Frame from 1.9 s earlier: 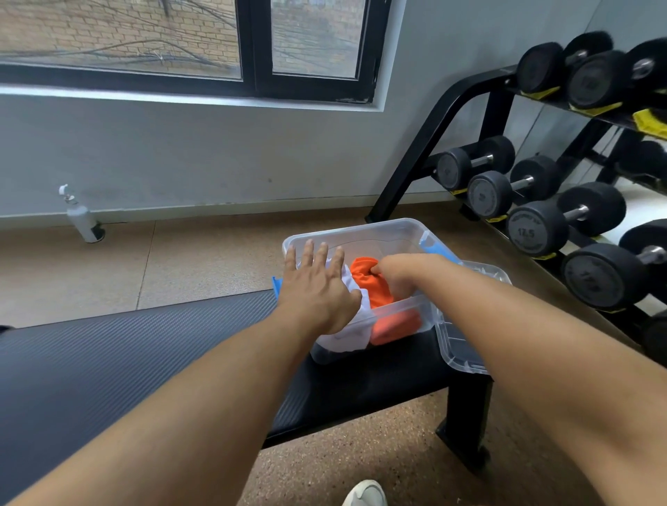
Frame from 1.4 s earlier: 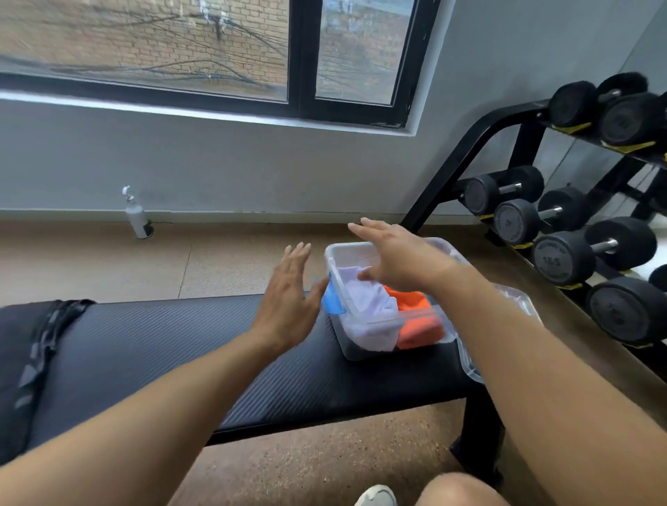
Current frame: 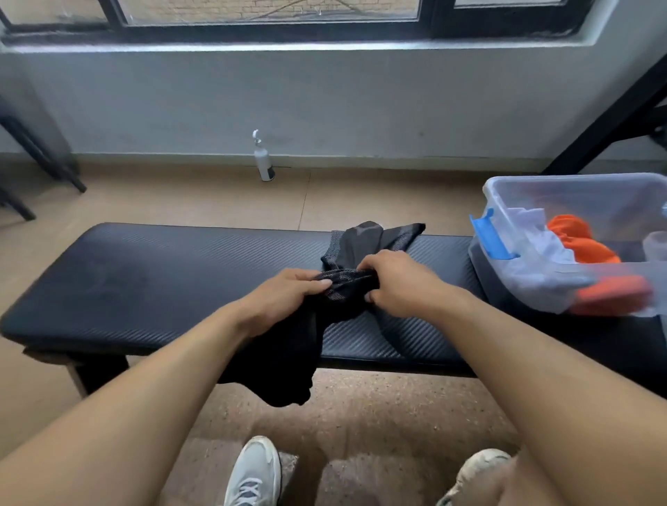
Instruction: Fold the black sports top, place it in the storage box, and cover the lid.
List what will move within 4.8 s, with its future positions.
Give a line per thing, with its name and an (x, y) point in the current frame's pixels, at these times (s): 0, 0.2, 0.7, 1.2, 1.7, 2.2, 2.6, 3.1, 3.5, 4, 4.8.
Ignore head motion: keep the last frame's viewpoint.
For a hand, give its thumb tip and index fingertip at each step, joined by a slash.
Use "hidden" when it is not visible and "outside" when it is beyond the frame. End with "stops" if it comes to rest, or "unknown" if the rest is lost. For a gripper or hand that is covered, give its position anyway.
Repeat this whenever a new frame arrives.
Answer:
black sports top: (323, 308) (323, 311) (337, 314) (329, 316) (338, 319) (338, 331) (344, 335) (345, 332) (341, 325) (330, 290) (327, 323)
left hand: (331, 284)/(341, 293) (325, 260)/(332, 289) (330, 281)/(296, 264) (296, 260)/(290, 267) (298, 258)/(288, 261) (328, 287)/(314, 302) (346, 304)/(337, 327) (291, 252)/(284, 246) (263, 233)/(255, 233) (269, 199)/(268, 194) (274, 232)/(265, 253)
right hand: (367, 292)/(357, 270) (375, 283)/(368, 278) (358, 297)/(351, 281) (360, 280)/(393, 241) (374, 287)/(419, 253) (373, 255)/(387, 258) (370, 265)/(348, 258) (414, 250)/(411, 247) (414, 223)/(418, 223) (391, 180)/(393, 180) (383, 269)/(385, 264)

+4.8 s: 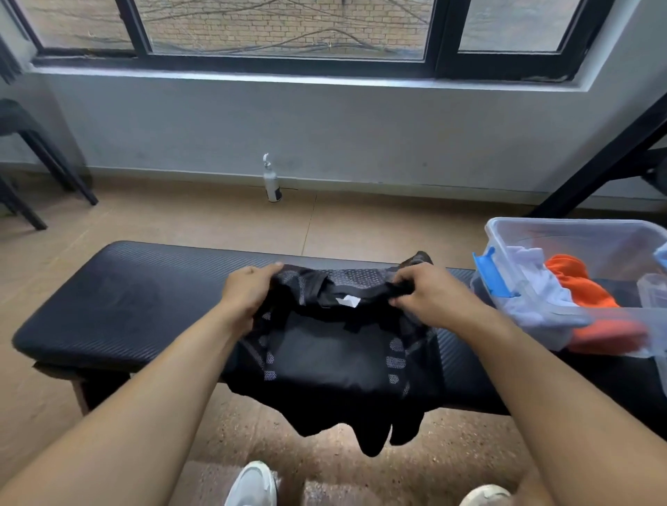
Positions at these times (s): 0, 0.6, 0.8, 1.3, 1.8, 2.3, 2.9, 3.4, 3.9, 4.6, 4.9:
black sports top: (336, 353) (334, 361) (335, 357) (327, 338) (328, 344) (322, 341) (330, 357) (328, 343) (324, 327) (317, 337) (321, 338)
left hand: (286, 260)/(275, 278) (262, 288)/(229, 281) (267, 303)/(253, 298) (265, 267)/(250, 249) (286, 324)/(294, 305) (244, 246)/(254, 246) (242, 336)/(242, 307) (238, 282)/(227, 283) (274, 286)/(256, 254) (247, 264)/(250, 262) (227, 372)/(235, 354)
right hand: (389, 300)/(391, 296) (394, 304)/(405, 262) (393, 307)/(408, 292) (409, 254)/(412, 233) (385, 310)/(386, 290) (387, 251)/(382, 248) (383, 312)/(392, 300) (407, 275)/(413, 273) (380, 281)/(396, 244) (390, 269)/(396, 268) (375, 372)/(381, 368)

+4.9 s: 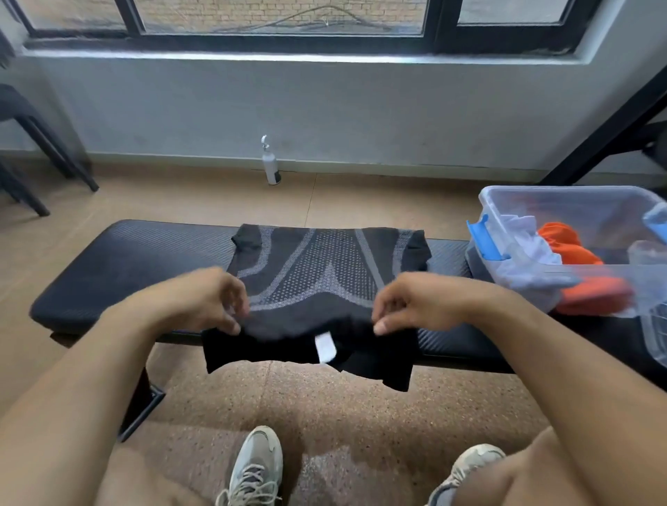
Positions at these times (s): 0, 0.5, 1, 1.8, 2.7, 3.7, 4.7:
black sports top: (321, 300) (328, 300) (329, 291) (325, 295) (319, 293) (336, 282) (360, 309)
left hand: (234, 334)/(241, 317) (295, 307)/(277, 269) (300, 294)/(275, 263) (275, 324)/(284, 313) (404, 392)/(408, 310) (352, 307)/(362, 298) (291, 349)/(288, 349)
right hand: (373, 329)/(378, 327) (388, 313)/(410, 316) (405, 268)/(419, 257) (391, 296)/(398, 295) (409, 257)/(429, 253) (439, 197)/(444, 190) (332, 227)/(335, 205)

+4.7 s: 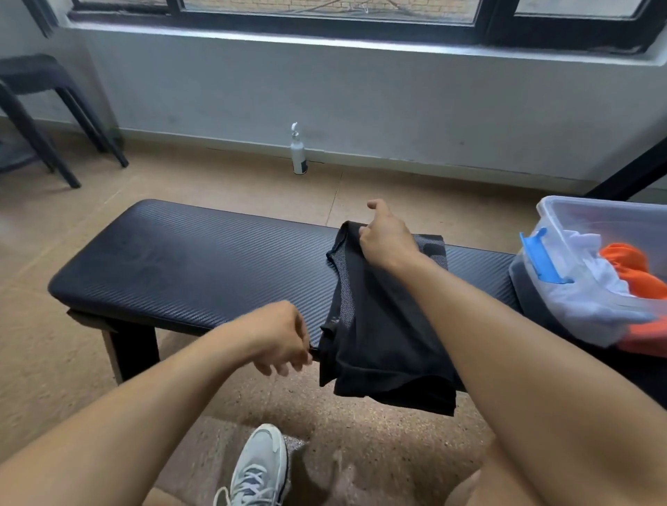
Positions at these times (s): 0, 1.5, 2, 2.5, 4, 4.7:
black sports top: (386, 318) (393, 314) (394, 314) (395, 304) (403, 314) (398, 317)
left hand: (311, 357)/(306, 356) (336, 325)/(325, 332) (379, 421)/(404, 335) (400, 423)/(397, 298) (370, 264)/(361, 263) (371, 274)/(364, 269)
right hand: (364, 227)/(369, 203) (419, 429)/(445, 403) (423, 433)/(408, 335) (441, 356)/(415, 327) (441, 276)/(444, 283) (437, 278)/(444, 285)

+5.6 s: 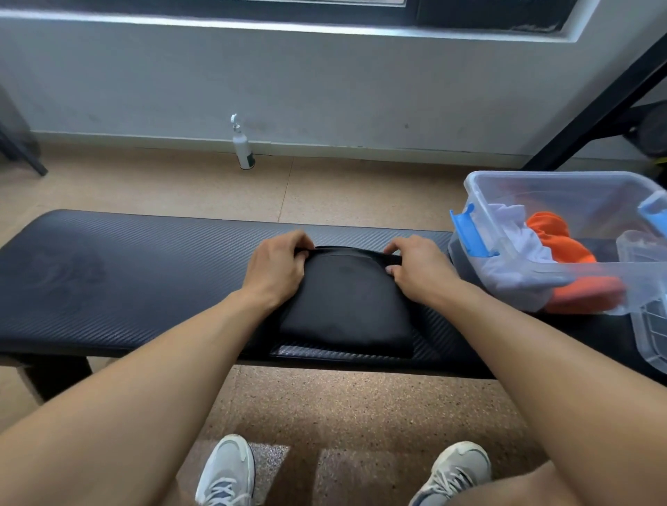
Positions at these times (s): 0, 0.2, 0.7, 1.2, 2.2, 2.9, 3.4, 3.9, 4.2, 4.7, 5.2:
black sports top: (346, 299) (344, 300) (342, 301) (321, 319) (318, 317) (318, 303) (324, 312) (313, 309) stops
left hand: (304, 250)/(313, 246) (308, 245)/(303, 230) (355, 314)/(342, 266) (328, 311)/(323, 273) (316, 296)/(322, 283) (298, 340)/(327, 314) (296, 292)/(298, 290) (275, 277)/(291, 265) (314, 288)/(299, 258) (297, 276)/(288, 277) (297, 277)/(284, 238)
right hand: (387, 265)/(386, 250) (378, 250)/(371, 227) (353, 280)/(357, 252) (348, 327)/(358, 295) (351, 338)/(327, 300) (356, 361)/(330, 302) (346, 303)/(345, 289) (323, 306)/(326, 264) (320, 298)/(327, 269) (325, 280)/(345, 277) (317, 284)/(314, 251)

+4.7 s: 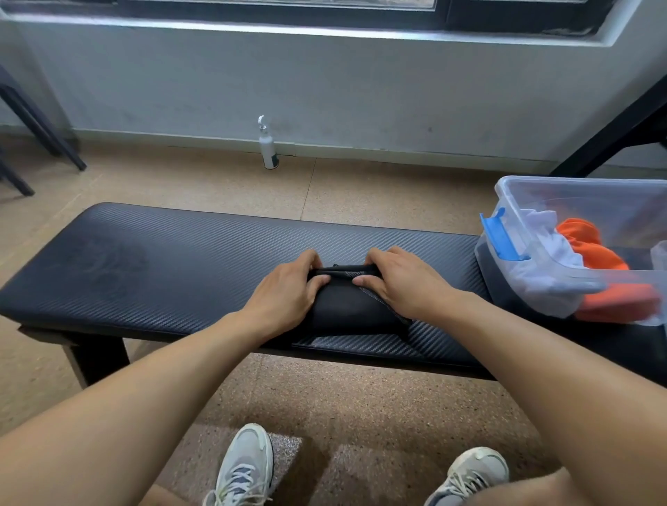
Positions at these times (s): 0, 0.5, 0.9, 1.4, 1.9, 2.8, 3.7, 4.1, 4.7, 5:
black sports top: (346, 302) (344, 305) (356, 320) (361, 329) (425, 251) (662, 219) (605, 247) (615, 242) (641, 253) (641, 253)
left hand: (328, 272)/(319, 273) (326, 273)/(315, 236) (333, 287)/(325, 251) (346, 282)/(331, 230) (394, 210)/(383, 163) (587, 228)/(567, 174) (590, 240)/(578, 183) (612, 241)/(591, 190) (605, 243)/(584, 216) (628, 260)/(577, 217)
right hand: (355, 277)/(372, 276) (346, 281)/(343, 249) (341, 295)/(347, 274) (352, 303)/(348, 282) (433, 226)/(427, 195) outside (620, 269)/(606, 226) (598, 226)/(632, 197) outside outside

